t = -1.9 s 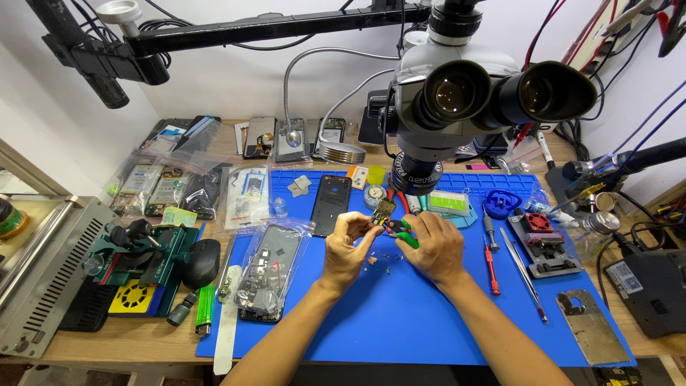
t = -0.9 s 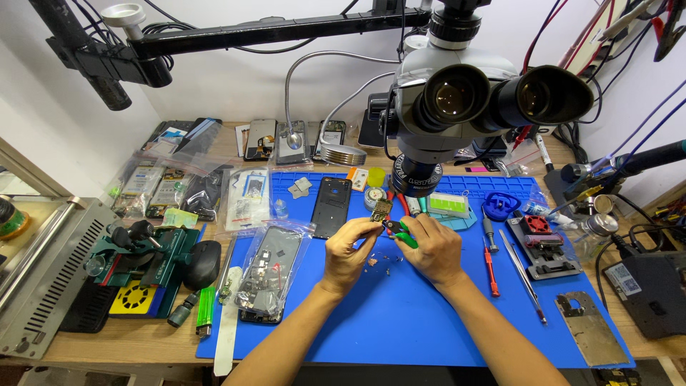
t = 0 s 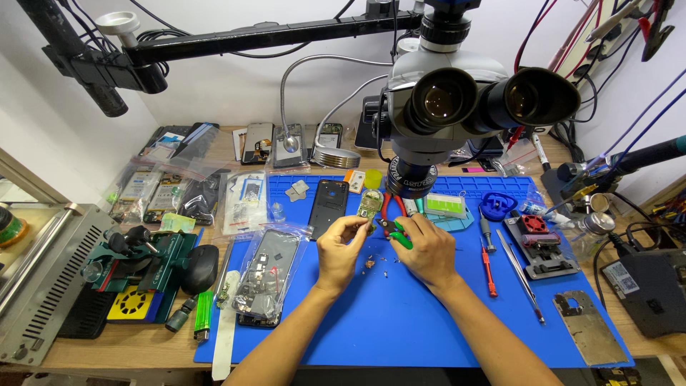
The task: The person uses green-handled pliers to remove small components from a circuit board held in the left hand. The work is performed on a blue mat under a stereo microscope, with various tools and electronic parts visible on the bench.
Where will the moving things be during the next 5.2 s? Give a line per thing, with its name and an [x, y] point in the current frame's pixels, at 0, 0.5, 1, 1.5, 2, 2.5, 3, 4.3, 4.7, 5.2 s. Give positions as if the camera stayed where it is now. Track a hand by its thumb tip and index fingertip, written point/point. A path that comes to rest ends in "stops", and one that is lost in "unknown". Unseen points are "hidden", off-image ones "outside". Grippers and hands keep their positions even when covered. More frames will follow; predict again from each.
small green circuit board: [370, 206] [369, 207] [370, 209] [365, 215] [361, 216] [359, 215] [353, 215] [359, 216] [361, 217] [361, 222]
green-handled pliers: [398, 234] [403, 233] [400, 234] [431, 330] outside outside [400, 260] [403, 237] [398, 237] [393, 239]
left hand: [366, 225]/[367, 220] [366, 223]/[359, 207] [370, 225]/[360, 211] [353, 215]/[354, 213] [350, 216]/[351, 214] [350, 216]/[353, 209] [347, 218]/[358, 207] [362, 226]/[363, 208] [377, 228]/[367, 204] [378, 232]/[370, 212]
right hand: [390, 232]/[399, 225] [395, 233]/[396, 222] [393, 234]/[395, 223] [427, 347]/[408, 335] outside/[393, 375] outside [397, 264]/[384, 249] [395, 236]/[394, 209] [394, 239]/[387, 212] [389, 240]/[384, 217]

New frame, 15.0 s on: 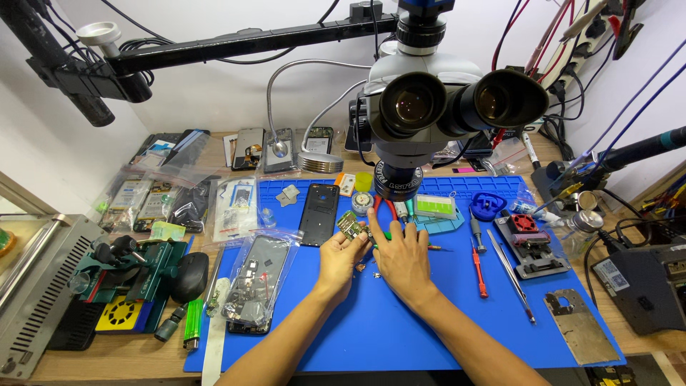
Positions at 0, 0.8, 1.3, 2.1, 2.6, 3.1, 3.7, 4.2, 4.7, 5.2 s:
small green circuit board: [352, 226] [352, 226] [353, 225] [354, 226] [352, 228] [353, 227] [358, 227] [343, 252] stops
green-handled pliers: [384, 238] [383, 240] [382, 240] [382, 242] [379, 245] [381, 247] [381, 250] [373, 265] [374, 267] [370, 260]
left hand: [367, 234]/[364, 225] [366, 235]/[365, 225] [366, 235]/[365, 225] [364, 237]/[363, 227] [361, 241]/[363, 232] [360, 241]/[353, 221] [350, 224]/[356, 219] [345, 268]/[341, 243] [348, 271]/[338, 240] [350, 267]/[344, 246]
right hand: [379, 244]/[367, 211] [381, 246]/[367, 214] [378, 246]/[367, 215] [379, 245]/[371, 222] [381, 253]/[364, 223] [381, 252]/[366, 223] [373, 253]/[379, 238] [367, 272]/[361, 250] [375, 277]/[358, 252] [373, 276]/[355, 252]

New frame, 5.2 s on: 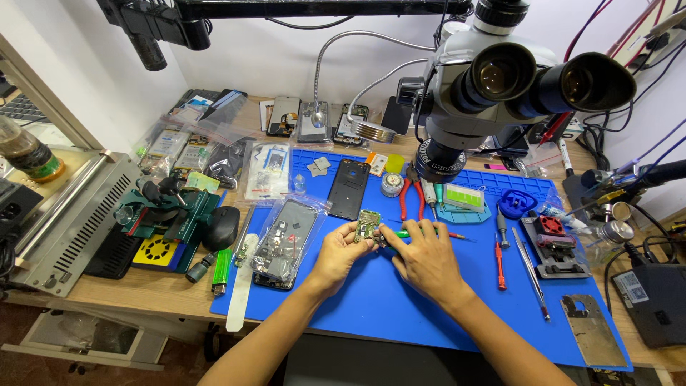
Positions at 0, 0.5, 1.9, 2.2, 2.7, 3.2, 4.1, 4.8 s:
left hand: [375, 241]/[371, 221] [374, 243]/[363, 207] [374, 238]/[367, 217] [374, 236]/[366, 219] [374, 236]/[370, 220] stops
right hand: [397, 253]/[383, 227] [394, 253]/[381, 225] [389, 249]/[381, 223] [388, 249]/[378, 222] [398, 241]/[380, 221] [399, 239]/[379, 219] [395, 251]/[395, 224] [391, 248]/[395, 227]

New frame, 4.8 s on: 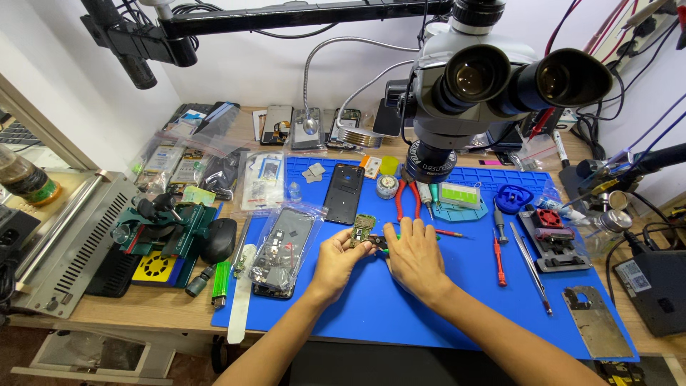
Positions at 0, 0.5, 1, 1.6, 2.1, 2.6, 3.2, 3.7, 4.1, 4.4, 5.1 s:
small green circuit board: [362, 229] [364, 231] [362, 230] [357, 227] [357, 230] [361, 251] stops
green-handled pliers: [391, 244] [390, 244] [389, 243] [424, 252] [415, 255] [408, 259] [394, 260] [390, 257] stops
left hand: [373, 243]/[369, 228] [372, 244]/[370, 228] [371, 243]/[369, 228] [365, 239]/[362, 226] [353, 230]/[360, 227] [350, 247]/[349, 226] [361, 266]/[360, 240] [363, 267]/[360, 241] [362, 269]/[360, 244] [361, 270]/[360, 245] [363, 270]/[354, 235]
right hand: [389, 250]/[392, 229] [395, 242]/[395, 231] [396, 241]/[396, 233] [421, 241]/[408, 229] [409, 280]/[397, 234] [404, 271]/[399, 243] [387, 271]/[380, 248] [383, 270]/[377, 250] [379, 264]/[374, 247] stops

